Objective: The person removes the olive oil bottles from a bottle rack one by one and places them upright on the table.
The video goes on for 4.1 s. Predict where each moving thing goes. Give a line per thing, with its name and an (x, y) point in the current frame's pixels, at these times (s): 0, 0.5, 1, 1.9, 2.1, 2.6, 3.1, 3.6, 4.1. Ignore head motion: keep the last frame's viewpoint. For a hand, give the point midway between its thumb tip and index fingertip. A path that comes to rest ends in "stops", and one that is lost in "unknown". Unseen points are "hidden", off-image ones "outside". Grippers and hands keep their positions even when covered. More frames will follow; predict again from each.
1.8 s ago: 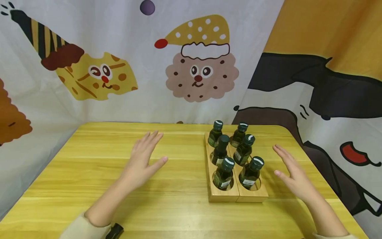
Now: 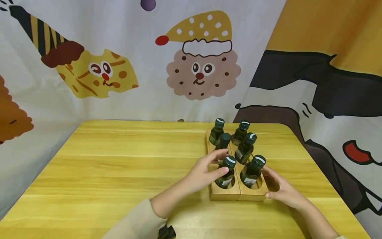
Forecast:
green olive oil bottle with striped cap: (226, 173) (226, 173) (226, 173) (223, 167) (222, 162) (208, 146) (197, 135) (193, 131) (191, 131)
left hand: (230, 160) (234, 162) (235, 162) (231, 152) (229, 147) (214, 129) (202, 117) (198, 115) (195, 116)

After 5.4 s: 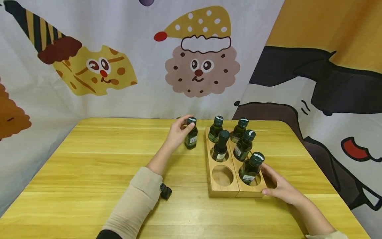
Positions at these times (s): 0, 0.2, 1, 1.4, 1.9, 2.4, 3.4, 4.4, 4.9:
dark olive oil bottle with plain cap: (220, 147) (220, 147) (220, 147) (220, 147) (222, 146) (221, 146) (215, 137) (185, 138) (175, 134)
left hand: (195, 120) (194, 117) (218, 121) (226, 129) (228, 134) (230, 134) (223, 124) (192, 124) (179, 119)

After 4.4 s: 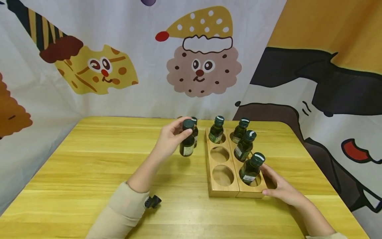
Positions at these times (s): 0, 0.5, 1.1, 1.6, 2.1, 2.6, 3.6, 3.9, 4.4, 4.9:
dark olive oil bottle with plain cap: (187, 139) (177, 134) (172, 127) (172, 130) (172, 133) stops
left hand: (193, 125) (180, 119) (175, 112) (175, 114) (175, 120) (174, 120) (194, 114) (214, 118) (222, 118) (223, 117)

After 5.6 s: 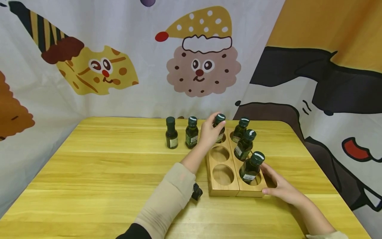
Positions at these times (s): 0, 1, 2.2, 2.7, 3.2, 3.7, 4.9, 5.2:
olive oil bottle with yellow-green label: (218, 128) (214, 128) (165, 138) (149, 129) (143, 122) (146, 126) (150, 133) (150, 133)
left hand: (225, 116) (222, 111) (166, 122) (148, 112) (143, 105) (146, 110) (150, 118) (151, 114)

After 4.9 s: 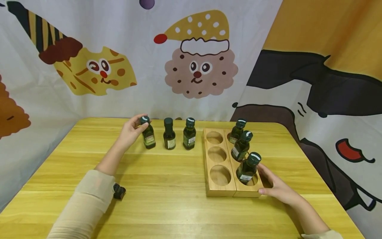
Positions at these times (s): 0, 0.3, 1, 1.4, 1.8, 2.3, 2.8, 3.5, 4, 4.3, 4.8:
green olive oil bottle with striped cap: (248, 169) (248, 169) (248, 169) (248, 169) (248, 169) (249, 169) (250, 168) (237, 150) (215, 140) (204, 138) (191, 137)
left hand: (148, 119) (149, 115) (192, 127) (232, 145) (256, 157) (260, 158) (261, 156) (247, 134) (223, 124) (210, 121) (196, 121)

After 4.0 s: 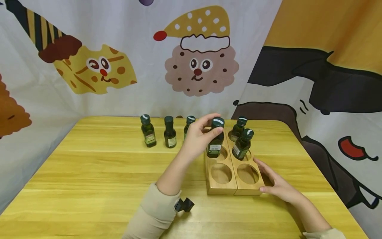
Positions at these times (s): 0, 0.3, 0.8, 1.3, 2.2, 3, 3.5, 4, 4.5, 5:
green olive oil bottle with striped cap: (215, 139) (205, 137) (191, 135) (190, 140) (190, 147) stops
left hand: (224, 122) (211, 120) (196, 119) (196, 125) (195, 134) (198, 127) (226, 132) (247, 134) (252, 131) (254, 132)

